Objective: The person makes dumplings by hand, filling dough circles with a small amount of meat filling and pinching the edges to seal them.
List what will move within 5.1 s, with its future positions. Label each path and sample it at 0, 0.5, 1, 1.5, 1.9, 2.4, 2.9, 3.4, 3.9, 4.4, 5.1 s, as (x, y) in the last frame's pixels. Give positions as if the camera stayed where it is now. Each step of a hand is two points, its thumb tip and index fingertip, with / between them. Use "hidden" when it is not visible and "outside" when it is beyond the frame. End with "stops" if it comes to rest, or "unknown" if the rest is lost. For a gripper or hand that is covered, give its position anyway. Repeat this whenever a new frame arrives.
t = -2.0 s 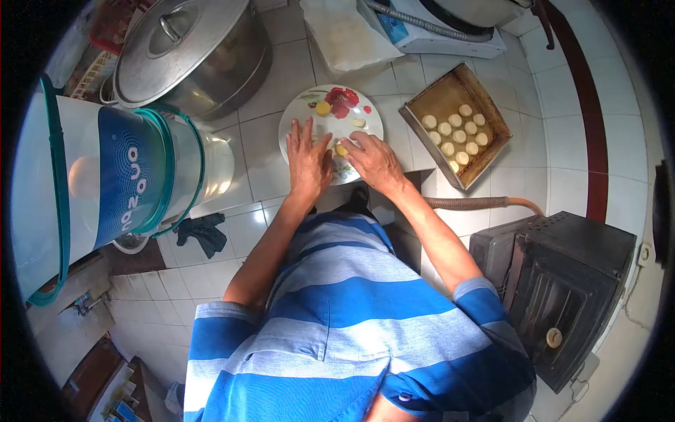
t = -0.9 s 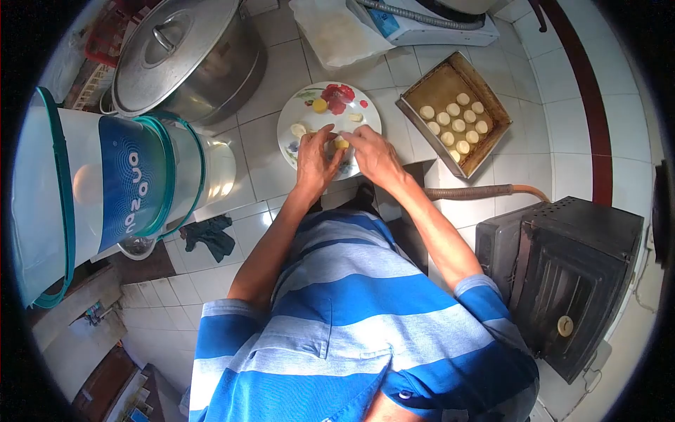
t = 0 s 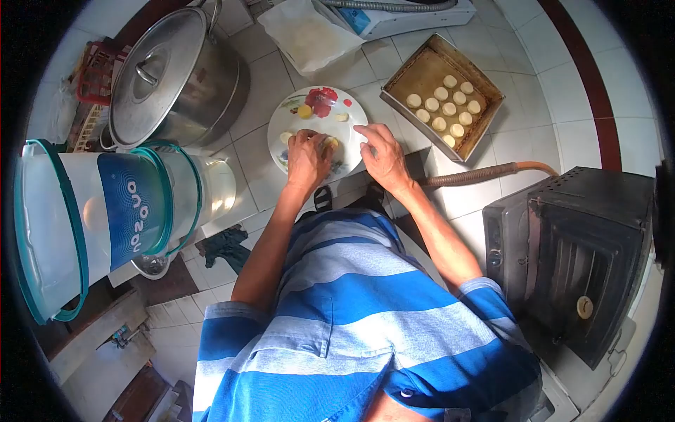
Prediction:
dough dumpling with yellow filling: (330, 143) (335, 148) (326, 140) (322, 151) (328, 162) (322, 157) (322, 156) (324, 158) (327, 160) (327, 158) (328, 165)
left hand: (329, 149)/(324, 136) (337, 158)/(333, 146) (326, 136)/(329, 131) (320, 145)/(327, 143) (323, 155)/(330, 155) (308, 153)/(318, 146) (311, 153)/(322, 146) (310, 152)/(321, 146) (316, 155)/(324, 148) (312, 156)/(318, 148) (317, 162)/(324, 154)
right hand: (365, 145)/(358, 128) (367, 148)/(361, 131) (358, 155)/(349, 140) (343, 170)/(331, 164) (333, 166)/(332, 138) (333, 172)/(330, 148) (328, 164)/(330, 151) (335, 165)/(334, 152) (334, 164)/(336, 157) (330, 166)/(333, 154) (333, 166)/(338, 159)

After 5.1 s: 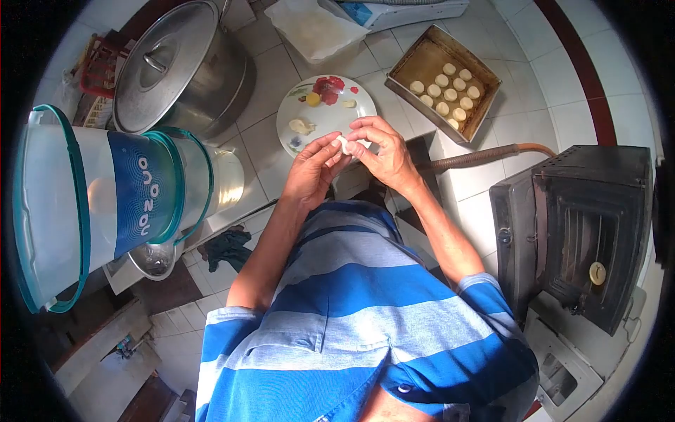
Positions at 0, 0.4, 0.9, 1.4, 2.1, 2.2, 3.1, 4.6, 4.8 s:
dough dumpling with yellow filling: (344, 143) (348, 142) (342, 144) (337, 142) (298, 149) (290, 146) (338, 139) (325, 129) (327, 129)
small flat white dough piece: (297, 126) (297, 126) (297, 126) (297, 126) (297, 126) (295, 123) (333, 110) hidden hidden
left hand: (332, 142)/(337, 135) (334, 141)/(343, 133) (330, 140)/(338, 133) (338, 146)/(339, 132) (306, 153)/(301, 138) (296, 149)/(291, 136) (304, 131)/(300, 116) (320, 132)/(326, 122) (320, 131)/(326, 122)
right hand: (350, 143)/(353, 137) (347, 154)/(350, 122) (340, 160)/(342, 121) (346, 148)/(346, 119) (308, 125)/(308, 116) (303, 125)/(305, 117) (328, 113)/(328, 114) (331, 132)/(327, 104) (332, 130)/(328, 103)

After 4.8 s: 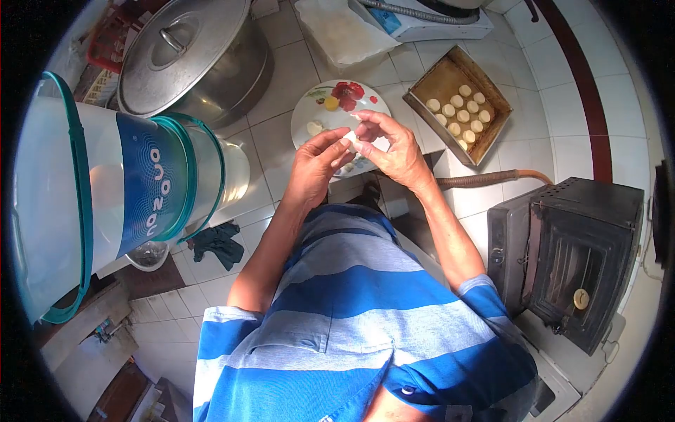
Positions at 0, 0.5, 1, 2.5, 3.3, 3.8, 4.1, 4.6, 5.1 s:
right hand: (357, 142)/(357, 113) (356, 139)/(357, 112) (364, 150)/(359, 129) (356, 161)/(364, 123) (360, 151)/(371, 111) (352, 150)/(360, 119) (355, 153)/(360, 123) (363, 135)/(365, 111) (361, 146)/(369, 116)

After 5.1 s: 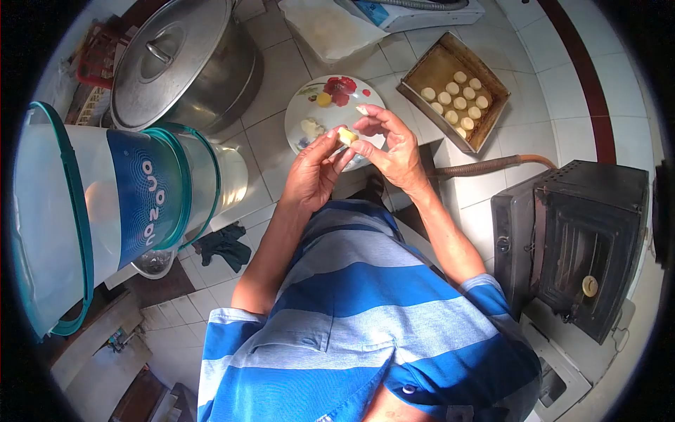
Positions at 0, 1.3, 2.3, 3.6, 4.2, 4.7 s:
left hand: (330, 133)/(343, 128) (334, 138)/(337, 128) (357, 157)/(353, 135) (343, 139)/(347, 126) (332, 137)/(341, 129) (332, 138)/(343, 131)
right hand: (354, 141)/(360, 110) (357, 159)/(345, 132) (361, 142)/(358, 124) (359, 136)/(354, 126) (358, 159)/(350, 139) (357, 152)/(362, 131)

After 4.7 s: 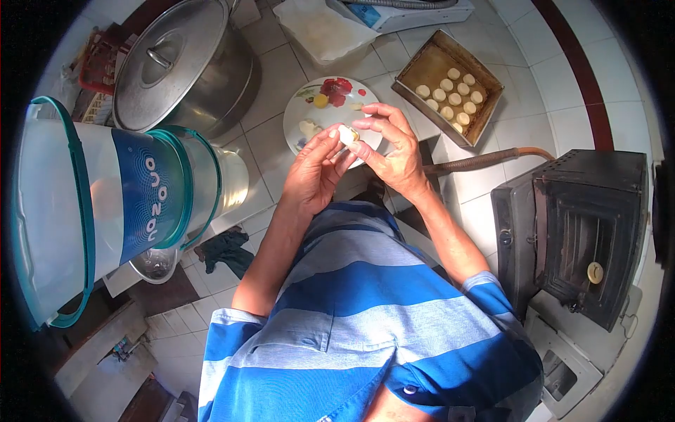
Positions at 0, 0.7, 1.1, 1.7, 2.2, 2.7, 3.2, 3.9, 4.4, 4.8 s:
right hand: (353, 146)/(357, 125) (361, 154)/(354, 140) (353, 141)/(356, 127) (355, 142)/(354, 126) (358, 145)/(355, 128) (351, 143)/(354, 131) (360, 148)/(361, 137) (354, 150)/(354, 129) (349, 159)/(347, 120) (350, 158)/(350, 121)

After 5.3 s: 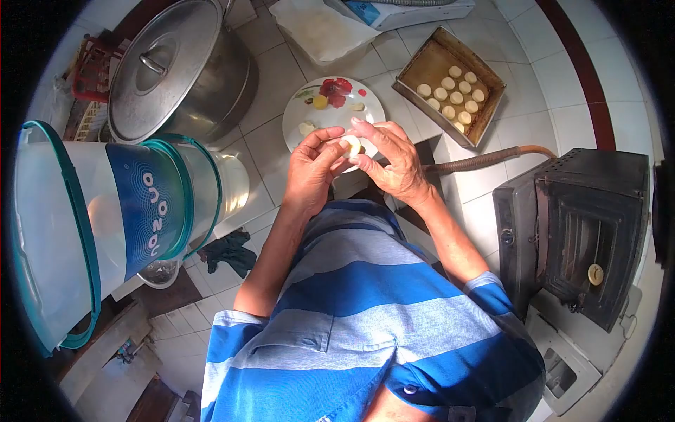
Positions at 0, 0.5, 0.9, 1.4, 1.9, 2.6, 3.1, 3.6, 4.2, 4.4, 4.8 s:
dough dumpling with yellow filling: (350, 146) (349, 143) (348, 152) (350, 161) (350, 160) (353, 154) stops
left hand: (339, 140)/(345, 133) (334, 141)/(344, 130) (351, 156)/(347, 138) (358, 166)/(354, 147) (357, 165)/(352, 147) (342, 151)/(349, 141) (335, 146)/(342, 136) (337, 149)/(345, 137) (338, 149)/(345, 137) (338, 150)/(346, 138) (340, 152)/(350, 138)
right hand: (353, 159)/(353, 123) (358, 153)/(357, 128) (362, 153)/(358, 128) (363, 163)/(347, 147) (360, 152)/(349, 134) (365, 166)/(360, 142) (356, 156)/(357, 121) (352, 147)/(353, 123) (353, 149)/(356, 122) (354, 155)/(358, 124) (360, 167)/(365, 143)

